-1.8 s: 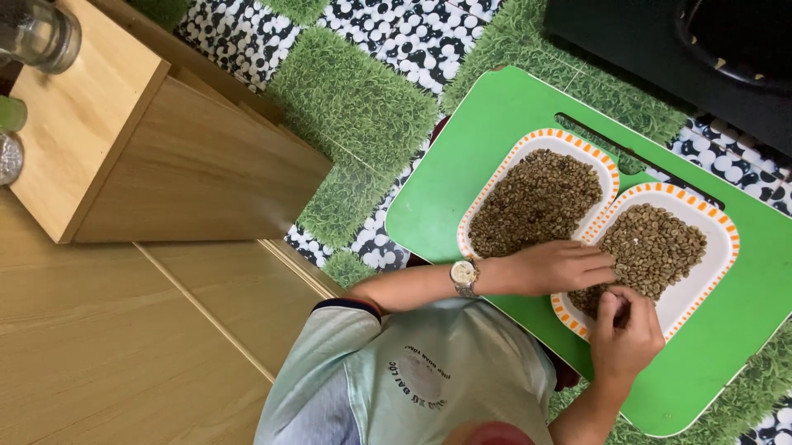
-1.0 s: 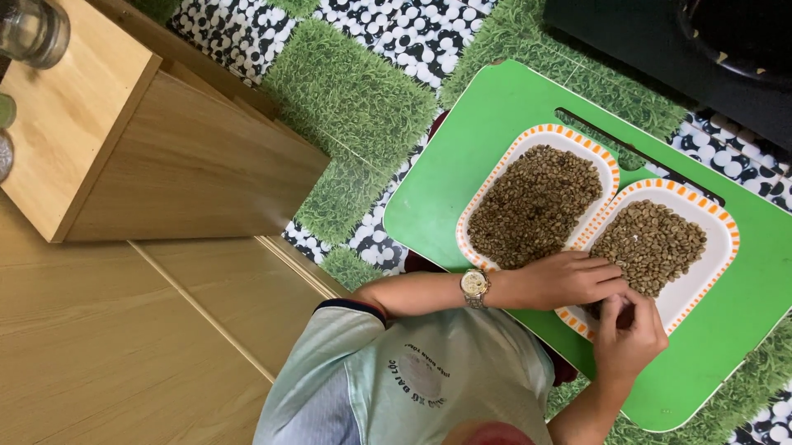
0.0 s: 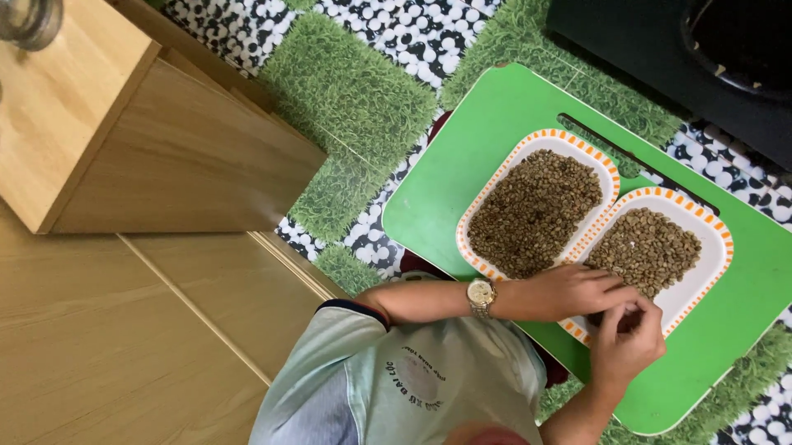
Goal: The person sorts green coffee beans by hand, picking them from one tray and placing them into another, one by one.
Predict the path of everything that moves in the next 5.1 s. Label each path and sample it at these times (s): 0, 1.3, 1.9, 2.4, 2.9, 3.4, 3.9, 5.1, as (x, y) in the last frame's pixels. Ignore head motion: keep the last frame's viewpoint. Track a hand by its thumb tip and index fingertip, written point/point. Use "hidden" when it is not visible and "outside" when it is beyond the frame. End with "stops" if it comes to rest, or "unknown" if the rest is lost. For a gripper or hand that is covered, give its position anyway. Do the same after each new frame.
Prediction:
small bunch of green coffee beans: hidden hidden hidden hidden (587, 210) (618, 278) hidden hidden
left hand: (605, 305)/(626, 297) (554, 181)/(585, 159) (561, 176)/(570, 173) (575, 190)/(585, 182) (590, 194)/(615, 190) (624, 261)/(660, 268) (639, 296)/(670, 294) unknown

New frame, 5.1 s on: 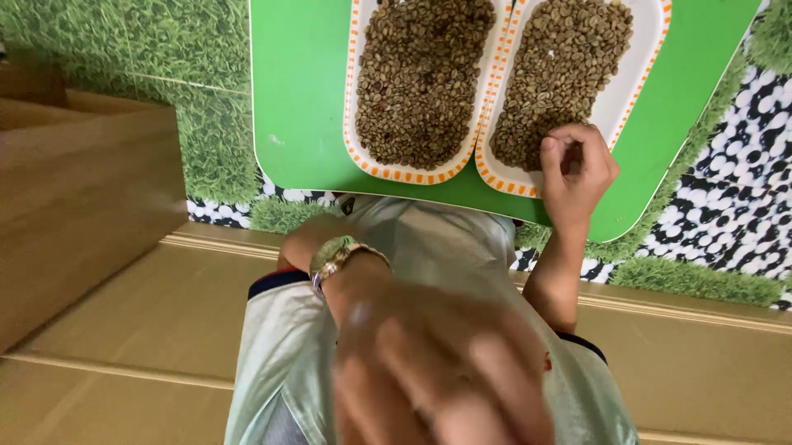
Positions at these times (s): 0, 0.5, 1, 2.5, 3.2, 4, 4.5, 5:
small bunch of green coffee beans: hidden hidden hidden hidden hidden (527, 112) (551, 126) (562, 133)
right hand: (551, 135)/(554, 137) (553, 133)/(554, 136) (549, 131)/(550, 136) (542, 133)/(549, 131) (541, 136)/(546, 132) (531, 141)/(554, 134) (553, 130)/(564, 135) (554, 130)/(573, 126)

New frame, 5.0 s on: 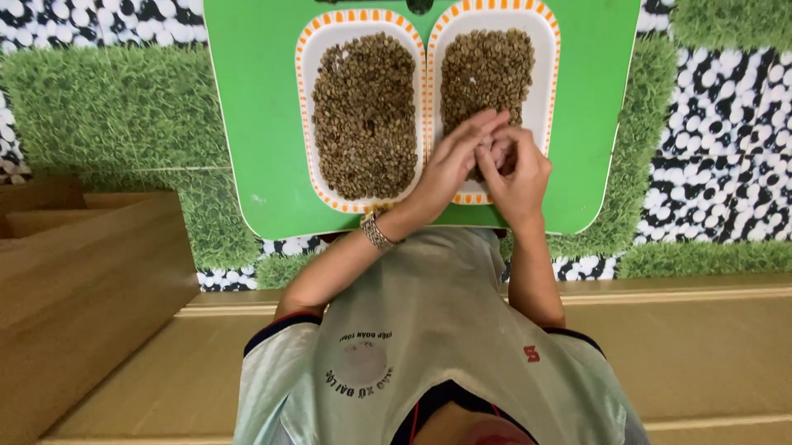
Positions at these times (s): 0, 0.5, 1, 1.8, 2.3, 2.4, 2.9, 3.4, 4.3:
left hand: (476, 131)/(496, 108) (472, 141)/(490, 121) (463, 152)/(482, 127) (493, 150)/(509, 124) (494, 160)/(500, 134) (493, 157)/(503, 129) (493, 158)/(514, 130) (472, 170)/(478, 139) (378, 107)/(377, 103)
right hand: (483, 143)/(497, 136) (487, 141)/(493, 139) (493, 143)/(501, 139) (485, 149)/(493, 145) (498, 141)/(499, 138) (493, 144)/(498, 139) (478, 159)/(488, 154) (491, 149)/(494, 145) (484, 152)/(487, 149)

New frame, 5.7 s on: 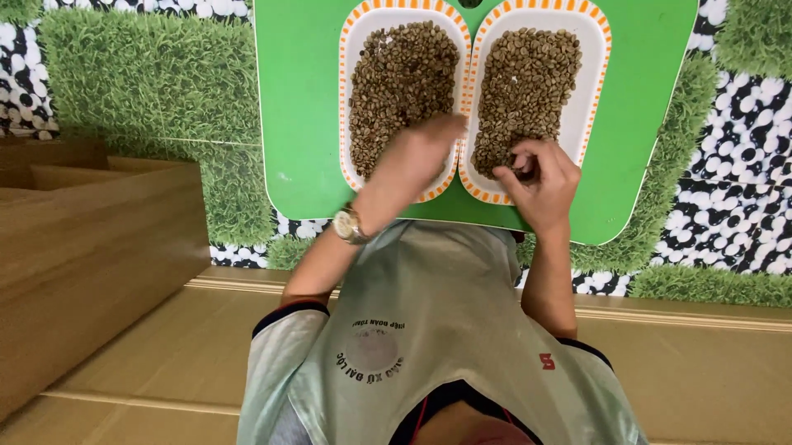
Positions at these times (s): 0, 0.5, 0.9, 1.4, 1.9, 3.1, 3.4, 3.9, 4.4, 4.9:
left hand: (458, 131)/(465, 123) (487, 151)/(507, 146) (490, 154)/(527, 131) (426, 78)/(423, 47) (423, 62)/(425, 53) (491, 128)/(523, 110) (488, 122)/(524, 107) (494, 133)/(531, 120) (497, 143)/(528, 121) (505, 142)/(529, 119)
right hand: (491, 162)/(514, 152) (515, 151)/(521, 149) (520, 152)/(530, 144) (517, 150)/(533, 138) (514, 150)/(527, 137) (502, 149)/(516, 147) (511, 146)/(526, 142) (527, 139)/(532, 142) (519, 140)/(530, 140) (506, 147)/(531, 141)

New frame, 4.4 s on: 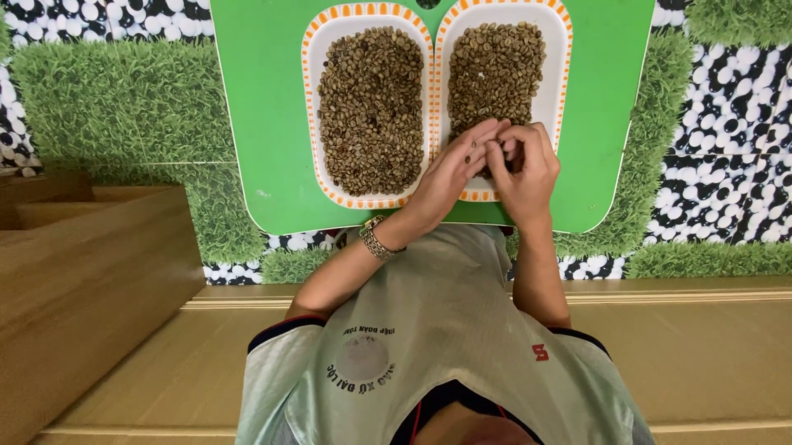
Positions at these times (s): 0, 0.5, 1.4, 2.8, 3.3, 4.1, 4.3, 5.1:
small bunch of green coffee beans: hidden hidden hidden hidden (359, 100) (474, 137) (478, 136) (492, 142)
left hand: (468, 141)/(498, 116) (475, 140)/(498, 115) (359, 97)/(354, 76) (345, 98)/(349, 89) (347, 87)/(364, 67) (465, 125)/(497, 99) (468, 126)/(499, 99) (479, 139)/(505, 108)
right hand: (490, 136)/(500, 136) (478, 144)/(502, 136) (481, 147)/(491, 143) (477, 147)/(487, 141) (476, 147)/(486, 139) (465, 150)/(492, 140) (480, 143)/(497, 139) (479, 146)/(505, 136)

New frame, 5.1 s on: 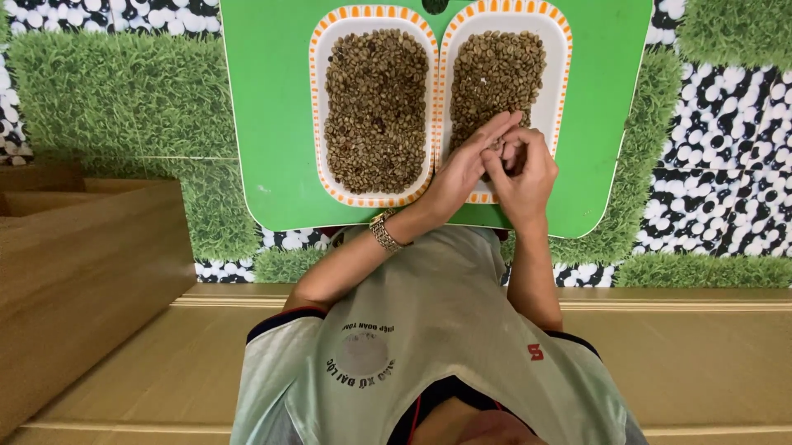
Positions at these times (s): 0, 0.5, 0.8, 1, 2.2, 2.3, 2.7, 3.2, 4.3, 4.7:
left hand: (482, 140)/(509, 112) (488, 163)/(502, 127) (436, 145)/(452, 119) (401, 103)/(397, 79) (423, 116)/(426, 110) (453, 138)/(457, 134) (485, 152)/(481, 157) (481, 151)/(479, 152) (398, 81)/(412, 61) (404, 75)/(415, 60)
right hand: (483, 148)/(508, 140) (506, 142)/(511, 139) (501, 145)/(509, 143) (496, 146)/(504, 140) (486, 145)/(497, 138) (485, 149)/(495, 147) (496, 149)/(489, 155) (497, 147)/(492, 150) (488, 149)/(492, 146) (488, 150)/(491, 147)

